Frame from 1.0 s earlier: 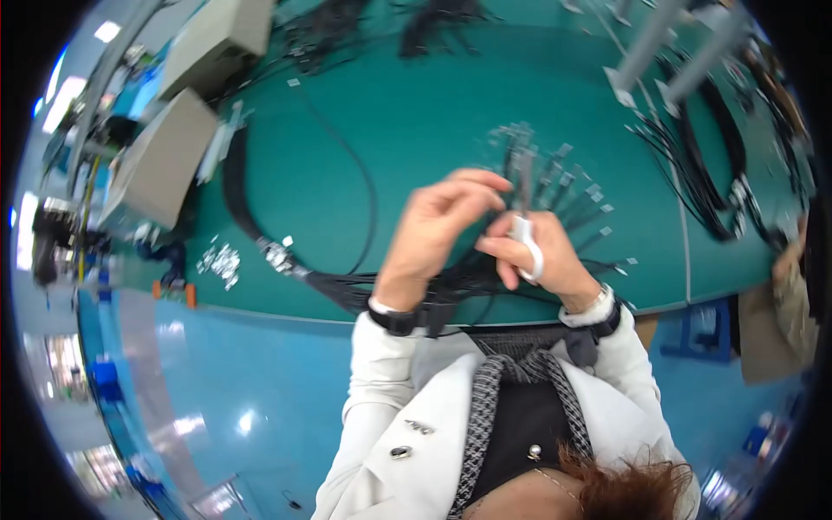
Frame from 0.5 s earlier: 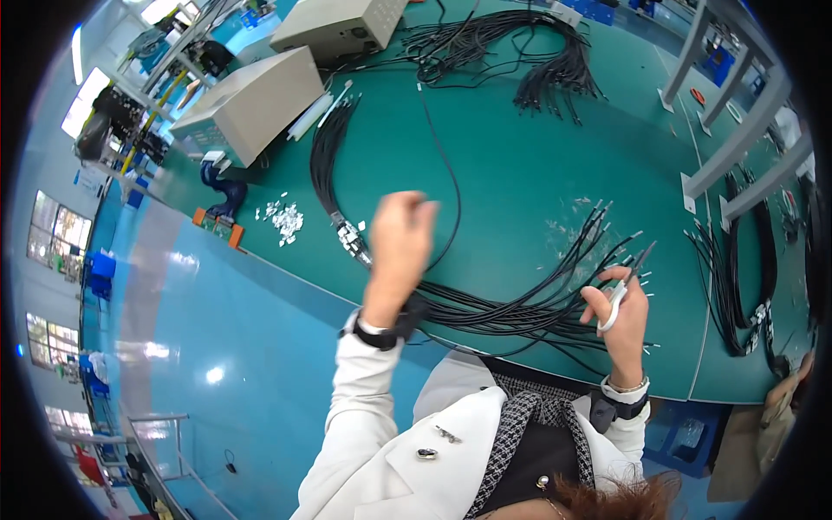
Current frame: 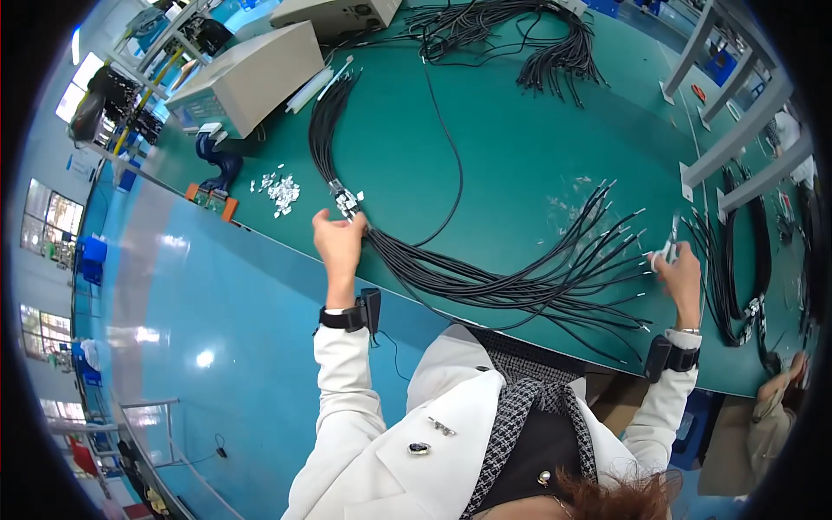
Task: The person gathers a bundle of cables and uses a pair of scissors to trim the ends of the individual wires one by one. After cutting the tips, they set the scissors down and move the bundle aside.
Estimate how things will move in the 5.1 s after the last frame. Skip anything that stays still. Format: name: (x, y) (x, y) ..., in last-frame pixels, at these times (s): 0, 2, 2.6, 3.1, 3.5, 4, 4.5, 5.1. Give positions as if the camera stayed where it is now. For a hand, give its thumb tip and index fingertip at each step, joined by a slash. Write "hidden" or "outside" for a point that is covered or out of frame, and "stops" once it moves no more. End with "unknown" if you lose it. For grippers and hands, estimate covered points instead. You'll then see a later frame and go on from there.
white-handled scissors: (672, 242) (653, 248) stops
black cable bundle with white labels: (364, 229) hidden (710, 294) (803, 232) (782, 198) stops

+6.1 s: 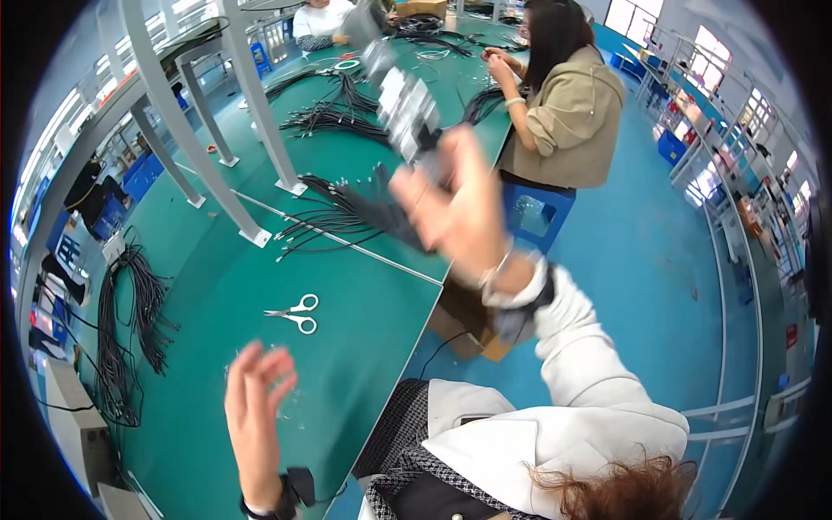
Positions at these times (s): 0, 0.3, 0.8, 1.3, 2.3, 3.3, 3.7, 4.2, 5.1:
black cable bundle with white labels: (410, 117) (339, 355) (292, 415) outside outside outside (273, 474) outside outside
left hand: (251, 374)/(264, 351) (233, 247)/(278, 254) (156, 344)/(172, 320) unknown
right hand: (395, 179)/(423, 157) (343, 380)/(358, 355) (354, 328)/(351, 323) (346, 331)/(361, 329) (346, 503)/(332, 501) (351, 478)/(340, 468) (276, 452)/(264, 447) (332, 456)/(316, 451) (252, 460)/(245, 454)

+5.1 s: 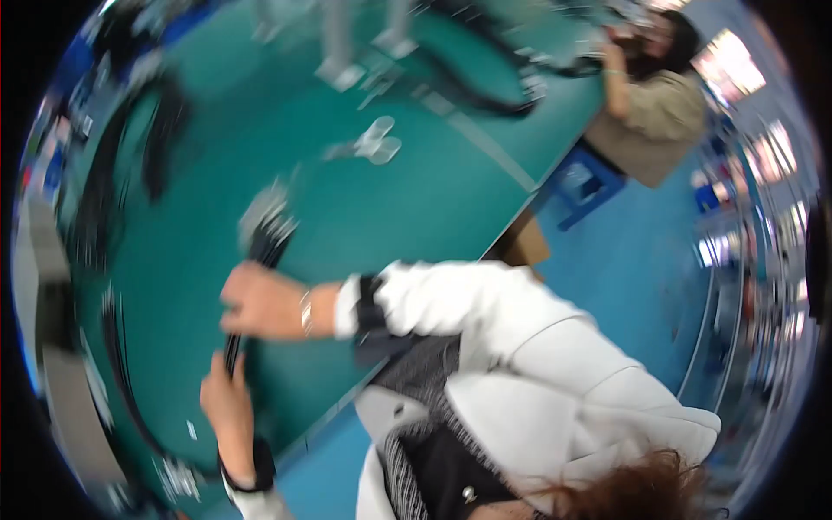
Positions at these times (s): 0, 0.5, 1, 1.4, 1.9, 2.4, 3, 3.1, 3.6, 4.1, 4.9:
white-handled scissors: (364, 146) (364, 146) (364, 146) (364, 146) (364, 146) (364, 146) (364, 146) (364, 146) (364, 146) (364, 146) (335, 167)
black cable bundle with white labels: (208, 476) (285, 348) (231, 436) (327, 293) (268, 310) (223, 474) (195, 463) (189, 454) (206, 430) (234, 419) (241, 446)
left hand: (243, 364)/(231, 373) (277, 357)/(265, 366) (332, 326)/(320, 332) (322, 302)/(305, 313) (284, 327)/(272, 344) (286, 350)/(272, 363) (240, 364)/(226, 376) (245, 367)/(229, 378) (269, 308)/(254, 323) (346, 276)/(327, 292) (334, 358)/(318, 353)
right hand: (250, 336)/(245, 325) (297, 326)/(288, 313) (368, 293)/(351, 278) (360, 267)/(348, 247) (294, 274)/(288, 263) (312, 309)/(299, 298) (252, 316)/(240, 308) (261, 319)/(245, 309) (295, 261)/(282, 248) (378, 231)/(363, 220) (336, 158)/(335, 149)

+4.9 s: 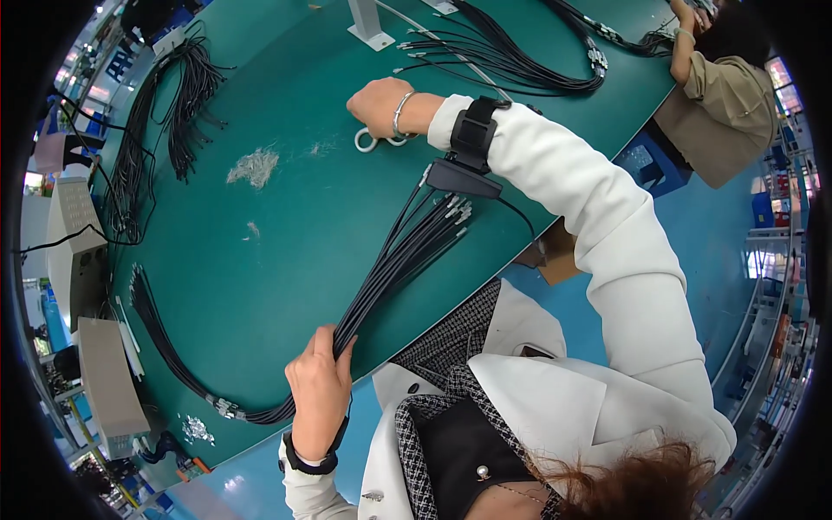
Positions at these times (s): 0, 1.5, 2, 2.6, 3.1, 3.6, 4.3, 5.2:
white-handled scissors: (372, 135) (591, 122) (574, 127) (503, 187) (514, 181) (538, 174) (537, 198) (501, 142)
black cable bundle with white labels: (250, 415) (234, 446) (215, 462) (262, 476) (240, 472) (247, 472) (230, 418) (230, 407)
left hand: (349, 340)/(334, 334) (331, 396)/(324, 396) (227, 400)/(216, 401) (312, 401)/(309, 411) (236, 401)/(235, 406) (316, 395)/(305, 399) (310, 347)/(308, 345) (331, 329)/(316, 304)
right hand: (372, 126)/(372, 116) (589, 113)/(586, 99) (568, 126)/(564, 104) (498, 185)/(498, 170) (509, 178)/(510, 163) (539, 170)/(536, 157) (535, 196)/(539, 180) (511, 144)/(512, 136)

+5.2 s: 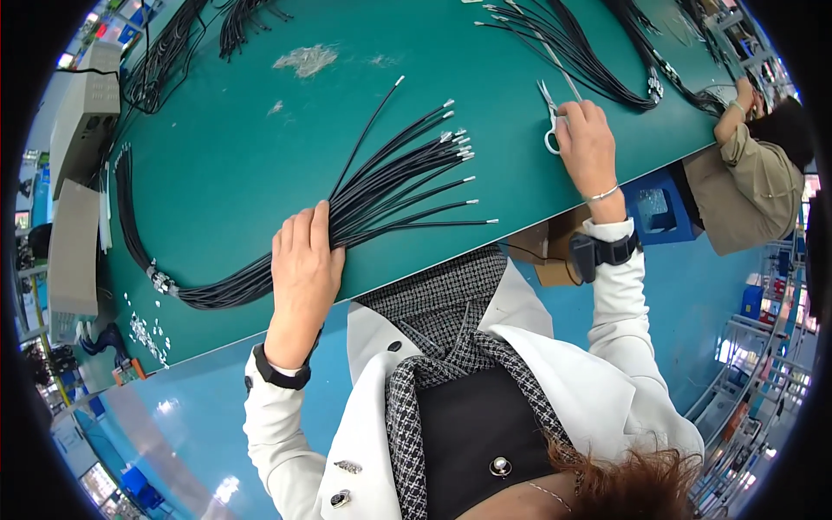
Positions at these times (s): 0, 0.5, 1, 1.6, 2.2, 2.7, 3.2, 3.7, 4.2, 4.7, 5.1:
white-handled scissors: (553, 117) (542, 115) (533, 116) (527, 121) (551, 165) (555, 187) (573, 197) (501, 186) (515, 172) (492, 168) (463, 166)
black cable bundle with white labels: (189, 296) (199, 303) (203, 312) (201, 307) (196, 308) (195, 305) (192, 312) (200, 321) (199, 296) (303, 289) (341, 229)
left hand: (329, 242)/(323, 207) (339, 216)/(331, 201) (354, 201)/(338, 204) (366, 231)/(355, 217) (364, 213)/(362, 204) (372, 217)/(365, 202) (379, 208)/(370, 197) (405, 226)/(402, 214) (433, 196)/(425, 196) (436, 198)/(429, 195) (383, 162)/(377, 164)
right hand: (560, 122)/(564, 115) (557, 131)/(561, 118) (551, 128)/(555, 118) (547, 139)/(553, 134) (566, 189)/(569, 181) (571, 200)/(577, 189) (554, 206)/(546, 206) (477, 205)/(463, 188) (486, 176)/(479, 172) (464, 174)/(458, 167) (438, 185)/(448, 162)

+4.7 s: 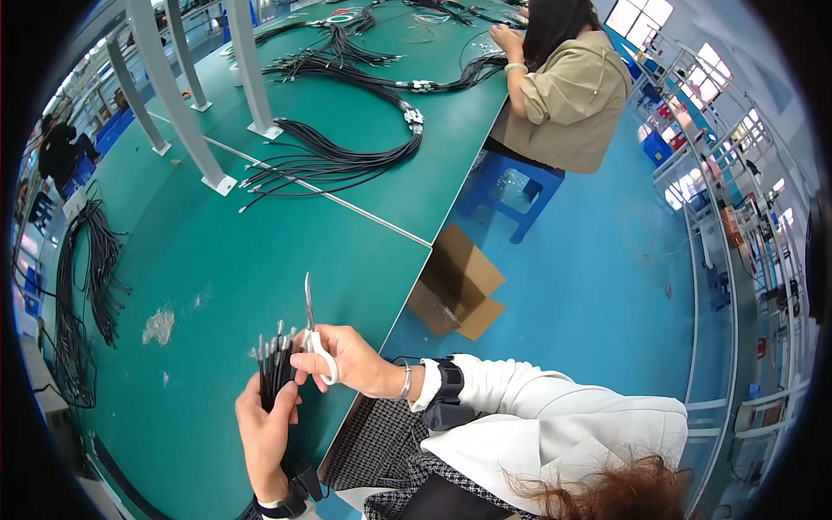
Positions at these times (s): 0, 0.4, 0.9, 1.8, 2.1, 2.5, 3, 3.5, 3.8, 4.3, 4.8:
white-handled scissors: (313, 337) (295, 351) (298, 345) (302, 325) (298, 328) (289, 331) (281, 342) (267, 381) (269, 378) (266, 387) (259, 383)
black cable bundle with white labels: (260, 500) (256, 448) (255, 451) outside outside outside outside outside outside stops
left hand: (295, 387)/(292, 387) (246, 385)/(245, 388) (250, 390)/(251, 389) (275, 374)/(273, 375) (274, 375)/(273, 372) (250, 368)/(252, 366) (253, 377)/(251, 377) (243, 414)/(239, 411) (251, 405)/(245, 399) (245, 403)/(241, 402) (231, 407)/(233, 403)
right hand: (294, 362)/(293, 354) (287, 380)/(285, 355) (290, 367)/(287, 357) (287, 347)/(282, 346) (281, 349)/(277, 346) (274, 350)/(272, 353) (266, 362)/(268, 363) (255, 403)/(255, 401) (258, 401)/(257, 397) (253, 408)/(256, 403) (248, 406)/(252, 403)

